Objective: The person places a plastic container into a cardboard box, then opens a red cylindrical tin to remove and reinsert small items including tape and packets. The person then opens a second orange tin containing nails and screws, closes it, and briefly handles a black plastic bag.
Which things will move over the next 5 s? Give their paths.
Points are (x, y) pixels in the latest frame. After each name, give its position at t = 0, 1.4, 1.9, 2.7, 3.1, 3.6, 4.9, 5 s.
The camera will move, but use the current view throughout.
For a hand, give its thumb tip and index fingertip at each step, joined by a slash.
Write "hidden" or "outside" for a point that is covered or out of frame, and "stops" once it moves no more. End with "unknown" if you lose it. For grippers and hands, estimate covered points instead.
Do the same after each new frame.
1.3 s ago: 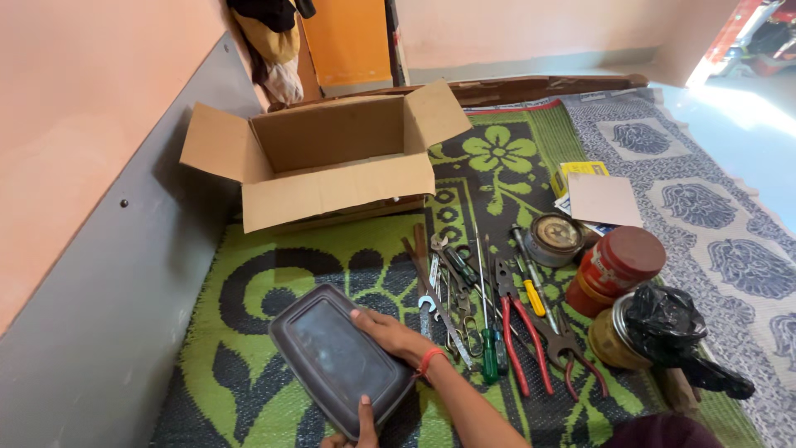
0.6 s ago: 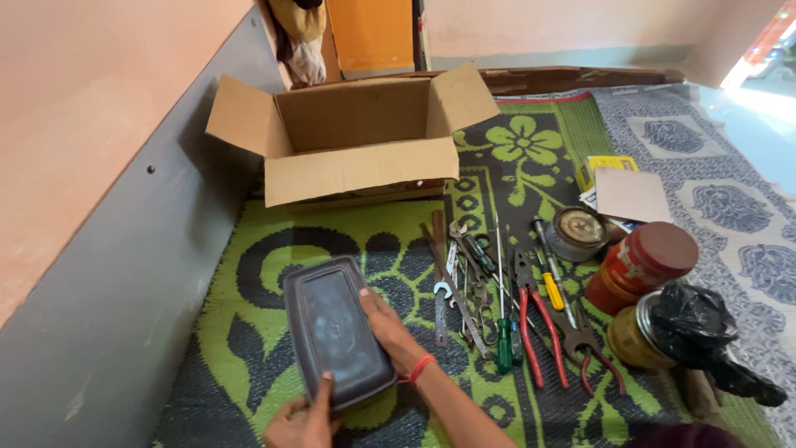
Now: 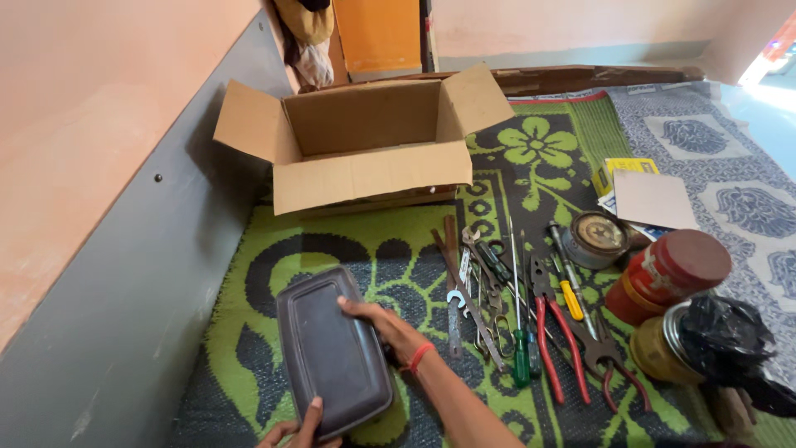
plastic container with dark lid: (332, 353) (337, 329) (324, 327) (344, 364) (327, 383) (395, 438) (269, 226) (274, 225)
open cardboard box: (367, 139) (372, 174) (373, 179) (393, 191) (389, 194) (354, 207) (338, 254) (335, 251)
left hand: (315, 427)/(326, 401) (363, 236)/(342, 219) (422, 232)/(415, 222) (359, 275)/(339, 245) (359, 275)/(338, 247) (362, 299)/(334, 281) (280, 295)/(252, 273) (276, 292)/(249, 268)
right hand: (349, 302)/(355, 316) (349, 335)/(343, 334) (363, 337)/(359, 320) (360, 345)/(352, 354) (359, 355)/(351, 359) (443, 399)/(437, 398) (318, 215)/(318, 224) (321, 205)/(320, 215)

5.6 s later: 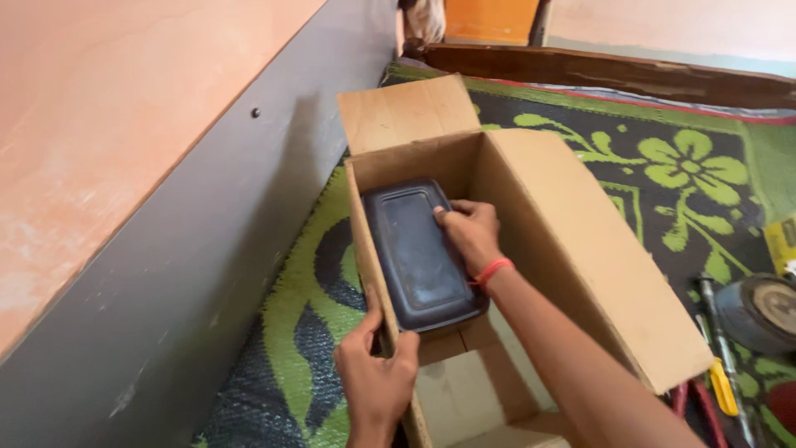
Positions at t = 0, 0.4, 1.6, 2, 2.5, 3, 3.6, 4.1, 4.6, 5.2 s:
plastic container with dark lid: (420, 256) (418, 248) (437, 235) stops
open cardboard box: (470, 292) (460, 286) (480, 252) (454, 243) (433, 205) (459, 255) stops
red cylindrical tin: outside outside outside outside (573, 434) outside outside outside outside (530, 441)
left hand: (403, 332)/(369, 288) (401, 316)/(367, 275) (433, 309)/(409, 312) (370, 266)/(362, 249) (327, 219)/(320, 200) (302, 219)/(302, 200) outside/(564, 428) (566, 444)/(539, 404) outside/(518, 394) outside/(519, 385)
right hand: (437, 208)/(438, 208) (458, 335)/(461, 217) outside outside outside/(574, 355) outside/(544, 398) outside/(529, 414) outside/(522, 413) outside/(530, 402) outside/(538, 400)

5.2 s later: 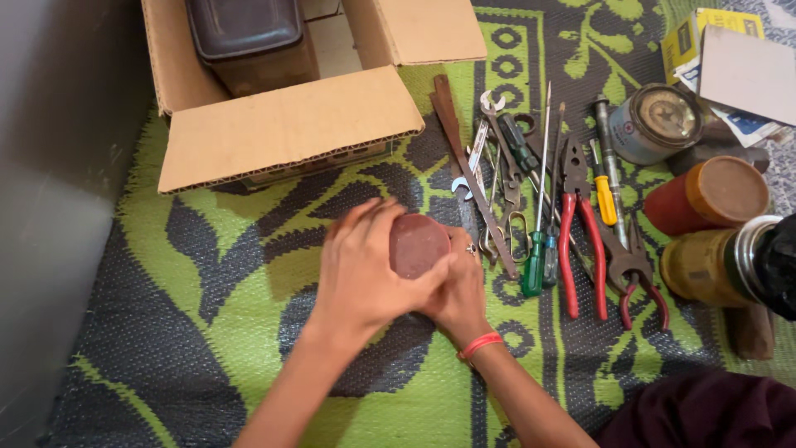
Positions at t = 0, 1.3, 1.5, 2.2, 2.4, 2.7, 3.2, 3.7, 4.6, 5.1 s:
round red lid: (419, 245) (417, 241) (415, 242) (331, 214) (339, 238) (317, 241) stops
thin yellowish tape roll: hidden hidden hidden (411, 243) (411, 243) (413, 240) (421, 234) (407, 211) (329, 231) (329, 231)
left hand: (441, 268)/(399, 204) (453, 273)/(401, 194) (432, 293)/(413, 187) (315, 195)/(334, 196) (337, 214)/(317, 201) (414, 260)/(407, 246) (417, 260)/(413, 250) (394, 233)/(394, 222) (411, 265)/(406, 245) (419, 264)/(402, 250)
right hand: (397, 288)/(436, 232) (403, 274)/(432, 230) (398, 280)/(435, 228) (379, 278)/(427, 230) (380, 277)/(429, 231) (391, 277)/(430, 227) (391, 280)/(434, 230) (380, 281)/(432, 229) (392, 278)/(432, 230) (414, 261)/(436, 231)

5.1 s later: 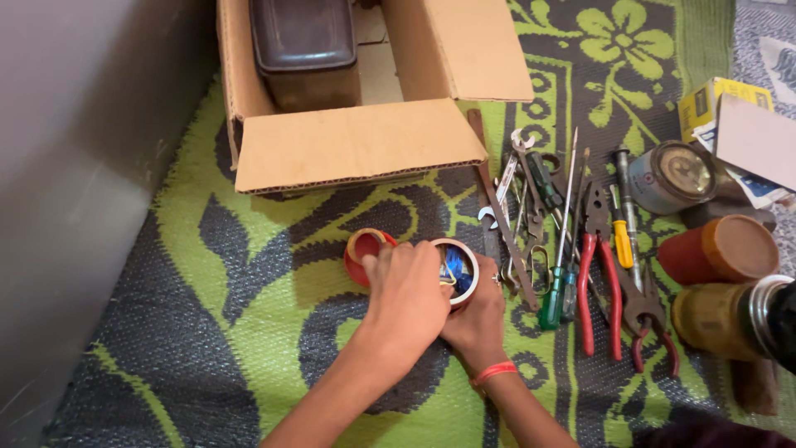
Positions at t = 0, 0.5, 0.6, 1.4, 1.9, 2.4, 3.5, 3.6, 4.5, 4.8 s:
red cylindrical tin: (451, 275) (450, 278) (448, 278) (443, 275) (440, 277) (430, 288) stops
spool of yellow thread-seal tape: hidden (451, 278) (442, 260) (278, 244) (285, 249) (359, 255) (385, 296) (408, 283) (437, 274) (462, 277)
left hand: (447, 287)/(431, 271) (453, 276)/(432, 264) (438, 251)/(416, 243) (271, 232)/(246, 244) (279, 242)/(276, 235) (349, 247)/(360, 232) (367, 286)/(387, 269) (374, 273)/(386, 258) (417, 265)/(435, 248) (436, 265)/(454, 243)
right hand: (440, 283)/(463, 256) (413, 304)/(461, 258) (407, 303)/(461, 254) (407, 297)/(458, 254) (409, 305)/(464, 246) (350, 295)/(394, 204) (409, 272)/(398, 266) (408, 275)/(396, 261) (471, 245)/(471, 231) (469, 232)/(460, 234)

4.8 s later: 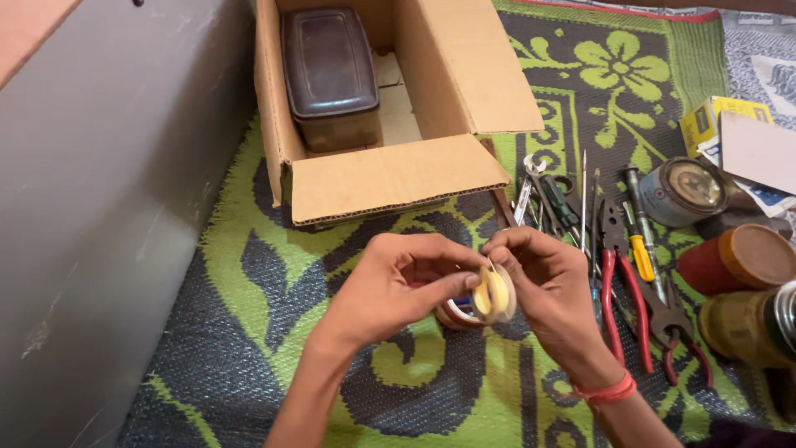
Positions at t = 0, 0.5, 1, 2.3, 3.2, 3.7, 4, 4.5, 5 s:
spool of yellow thread-seal tape: (493, 294) (515, 259) (523, 282) (490, 276) (479, 248) (472, 230) (448, 218) (433, 230) (355, 276)
left hand: (471, 283)/(484, 263) (498, 280)/(505, 229) (513, 321)/(519, 256) (479, 313)/(479, 274) (460, 260)/(471, 241) (466, 251)/(463, 226) (440, 237)/(439, 230) (443, 253)/(428, 230) (370, 295)/(346, 239)
right hand: (495, 252)/(487, 255) (523, 232)/(521, 227) (523, 234)/(524, 231) (520, 257)/(510, 248) (493, 241)/(476, 248) (478, 247)/(467, 256) (482, 248)/(470, 253) (492, 256)/(484, 238) (485, 314)/(470, 288)

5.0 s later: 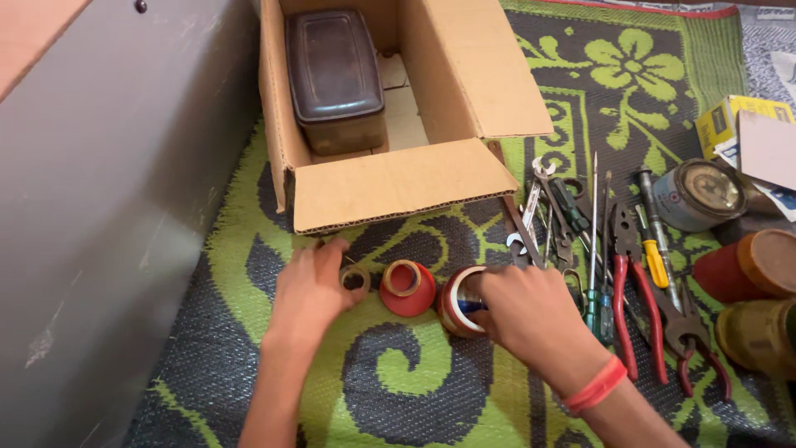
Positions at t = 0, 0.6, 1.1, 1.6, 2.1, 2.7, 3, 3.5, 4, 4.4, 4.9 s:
red cylindrical tin: (469, 302) (478, 298) (451, 289) (462, 286) (455, 297) (455, 297) (459, 292) (469, 288) (468, 287) stops
blue plastic packet: (470, 299) (471, 296) (449, 290) (461, 287) (472, 238) (360, 261) (364, 278) stops
left hand: (370, 298)/(346, 241) (493, 337)/(480, 265) (461, 327)/(445, 255) (472, 327)/(460, 264) (462, 283)/(440, 221) (405, 284)/(370, 232) (477, 328)/(458, 243) (476, 324)/(454, 251) (469, 327)/(457, 250) (477, 310)/(453, 256) (460, 301)/(459, 250)
right hand: (487, 319)/(472, 292) (494, 310)/(502, 305) (456, 304)/(462, 296) (489, 300)/(463, 277) (502, 253)/(490, 230) (478, 283)/(487, 279) (466, 284)/(474, 270) (484, 306)/(485, 279) (480, 325)/(472, 308) (470, 308)/(479, 307) (463, 301)/(465, 278)

